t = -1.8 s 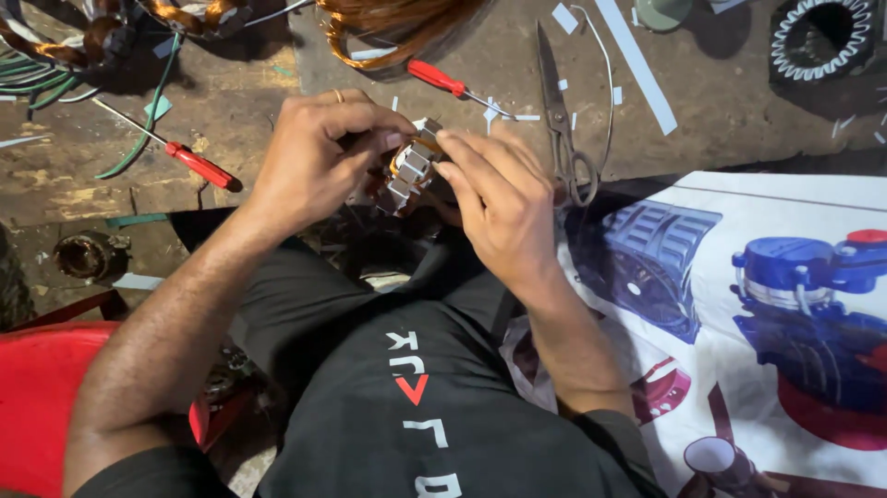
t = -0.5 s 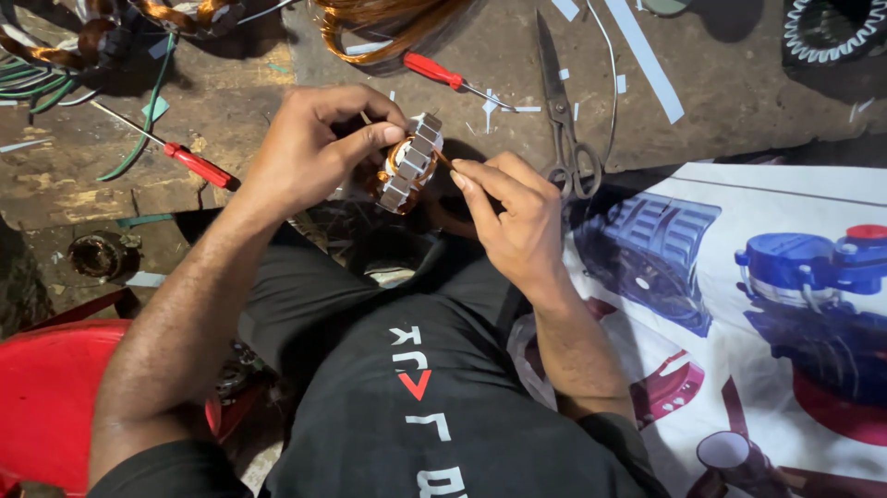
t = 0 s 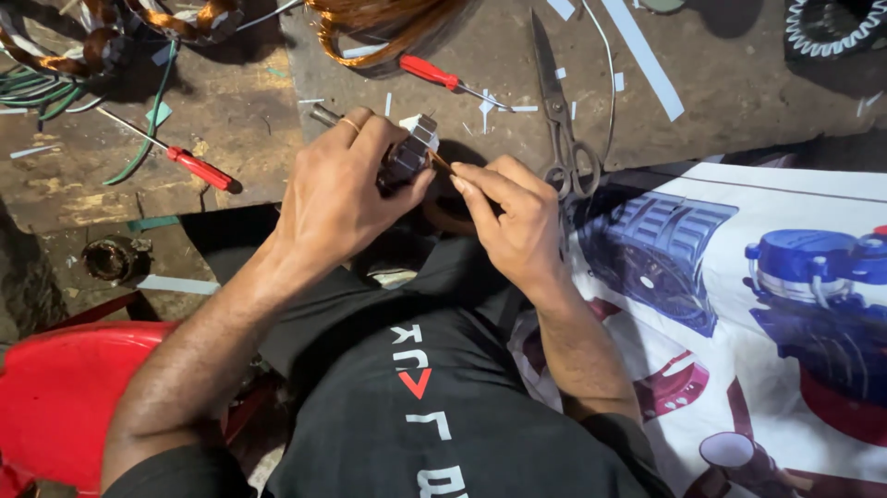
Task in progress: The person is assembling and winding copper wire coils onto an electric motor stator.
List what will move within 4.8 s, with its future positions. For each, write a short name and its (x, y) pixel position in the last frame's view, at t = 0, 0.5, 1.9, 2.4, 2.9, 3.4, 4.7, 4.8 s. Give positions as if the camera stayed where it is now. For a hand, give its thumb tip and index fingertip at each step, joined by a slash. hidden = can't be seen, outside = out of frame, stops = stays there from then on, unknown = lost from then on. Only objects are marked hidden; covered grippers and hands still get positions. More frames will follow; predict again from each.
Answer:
copper wire coil loop: (450, 196) (484, 208) (477, 203) (522, 179) (515, 146) (474, 157) (444, 130) (442, 130)
left hand: (427, 177)/(397, 141) (431, 170)/(383, 141) (440, 152)/(397, 138) (443, 153)/(398, 144) (425, 148)/(406, 140) (407, 195)/(423, 162) (396, 178)/(395, 160) (397, 179)/(393, 158)
right hand: (460, 182)/(460, 163) (546, 238)/(533, 230) (494, 239)/(478, 217) (509, 184)/(495, 165) (466, 179)/(463, 163) (433, 194)/(426, 180) (427, 192)/(427, 176) (427, 190)/(428, 176)

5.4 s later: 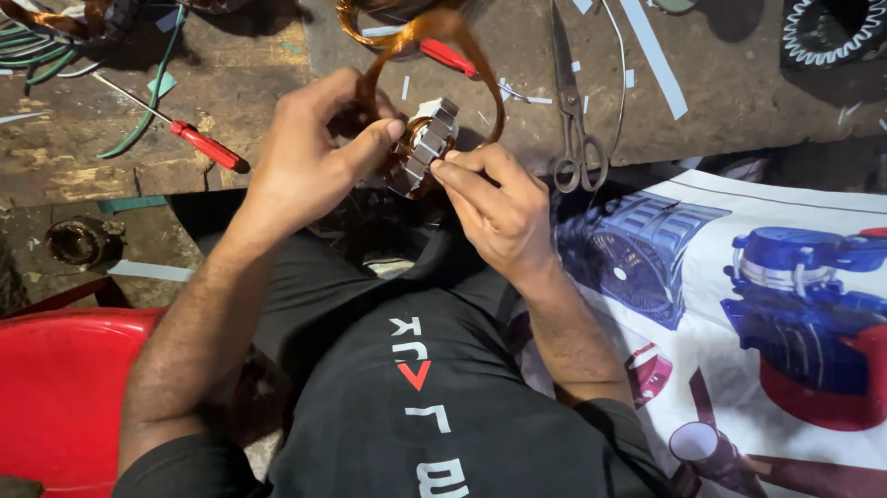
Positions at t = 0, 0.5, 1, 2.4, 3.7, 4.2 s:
copper wire coil loop: (434, 76) (440, 81) (440, 75) (451, 96) (433, 169) (433, 178)
left hand: (400, 127)/(382, 123) (408, 134)/(417, 118) (407, 127)/(408, 111) (403, 127)/(418, 112) (401, 112)/(412, 101) (404, 111)/(405, 101)
right hand: (441, 173)/(440, 161) (441, 171)/(452, 145) (438, 172)/(445, 155) (434, 197)/(441, 155) (448, 149)/(448, 127) (447, 145)/(449, 129)

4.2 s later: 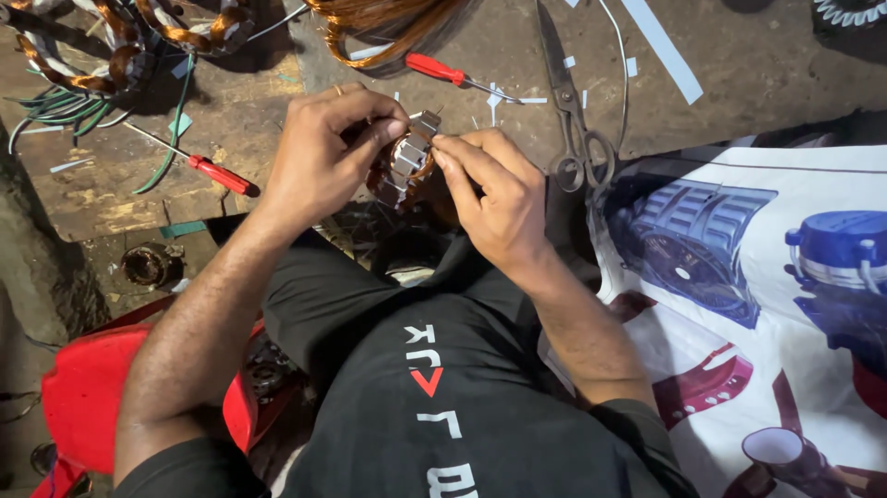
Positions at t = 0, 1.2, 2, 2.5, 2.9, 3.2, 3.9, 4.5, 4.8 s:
slotted steel motor stator with shaft: (410, 160) (414, 165) (411, 155) (412, 149) stops
copper wire coil loop: (435, 187) (458, 203) (454, 210) (463, 205) (457, 208) (451, 211) (464, 199) (481, 162) (483, 137)
left hand: (399, 126)/(400, 115) (406, 136)/(406, 126) (434, 171)/(403, 138) (436, 163)/(398, 143) (432, 160)/(400, 137) (443, 163)/(395, 146) (436, 143)/(393, 142) stops
right hand: (442, 154)/(442, 138) (460, 172)/(460, 160) (457, 183)/(456, 169) (487, 216)/(480, 206) (504, 226)/(488, 232) (492, 229)/(479, 234) (513, 245)/(498, 222) (498, 163)/(477, 147) (479, 156)/(464, 145)

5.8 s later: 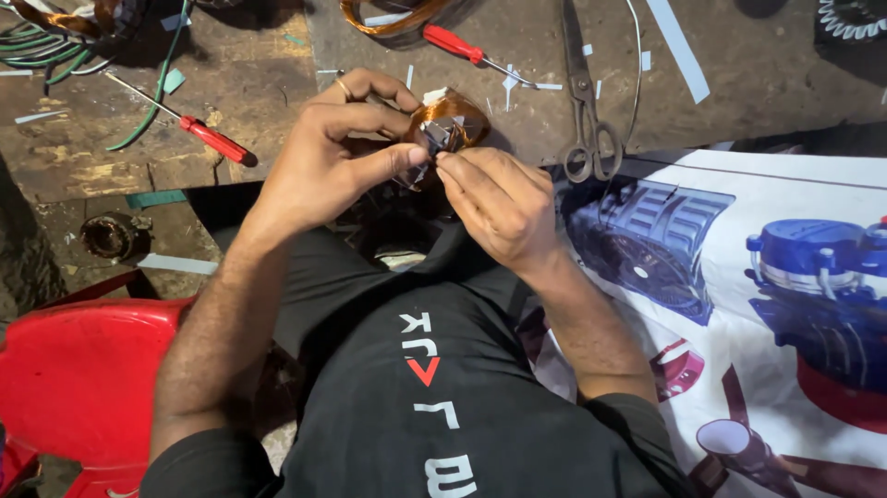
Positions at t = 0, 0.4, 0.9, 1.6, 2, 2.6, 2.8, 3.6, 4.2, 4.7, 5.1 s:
copper wire coil loop: (450, 119) (447, 127) (446, 129) (440, 125) (433, 119) (427, 115) (428, 110) (422, 107) stops
left hand: (420, 159)/(420, 137) (417, 168)/(415, 140) (419, 166)/(416, 137) (410, 149)/(403, 132) (408, 147)/(397, 132) (403, 133)/(390, 128) (411, 136)/(392, 133) (415, 134)/(396, 121) (414, 133)/(404, 116) (410, 137)/(399, 116) (411, 133)/(401, 124)
right hand: (444, 168)/(446, 155) (443, 172)/(442, 156) (441, 166)/(440, 153) (440, 167)/(443, 154) (441, 169)/(441, 156) (441, 165)/(441, 154) (441, 167)/(439, 156) (437, 169)/(439, 157) (436, 174)/(433, 160) stops

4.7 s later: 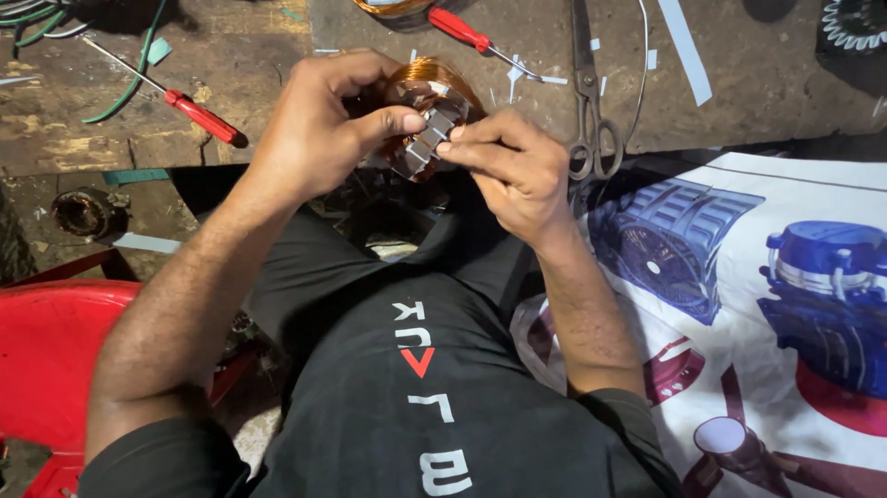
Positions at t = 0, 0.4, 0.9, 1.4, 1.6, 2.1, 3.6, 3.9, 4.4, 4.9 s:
copper wire coil loop: (435, 84) (434, 86) (445, 90) (449, 94) (445, 87) (460, 97) (457, 157) stops
left hand: (422, 120)/(411, 97) (423, 115)/(412, 105) (423, 118)/(436, 83) (428, 122)/(438, 90) (423, 118)/(435, 87) (422, 116)/(420, 88) (427, 103)/(428, 91) (428, 97)/(422, 87) stops
right hand: (465, 159)/(447, 146) (454, 164)/(442, 150) (461, 169)/(443, 146) (451, 166)/(455, 145) (459, 166)/(463, 143) (473, 121)/(504, 55) (467, 131)/(468, 116) stops

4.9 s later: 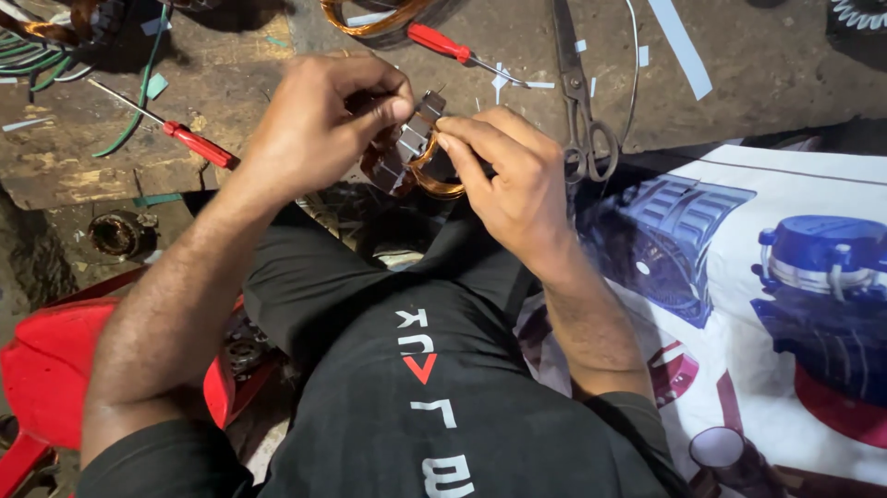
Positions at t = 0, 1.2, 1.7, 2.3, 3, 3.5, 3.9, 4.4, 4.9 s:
copper wire coil loop: (439, 167) (443, 172) (442, 178) (445, 184) (439, 192) (434, 184) (435, 184) (437, 180) (439, 176)
left hand: (412, 108)/(405, 96) (422, 169)/(400, 110) (421, 156)/(405, 111) (432, 150)/(405, 111) (428, 169)/(406, 115) (396, 135)/(410, 112) stops
right hand: (444, 138)/(445, 121) (447, 143)/(446, 120) (453, 158)/(451, 136) (454, 161)/(452, 142) (463, 174)/(442, 134) (419, 181)/(425, 158) (428, 172)/(428, 157) (428, 168)/(429, 153) (437, 176)/(426, 163)

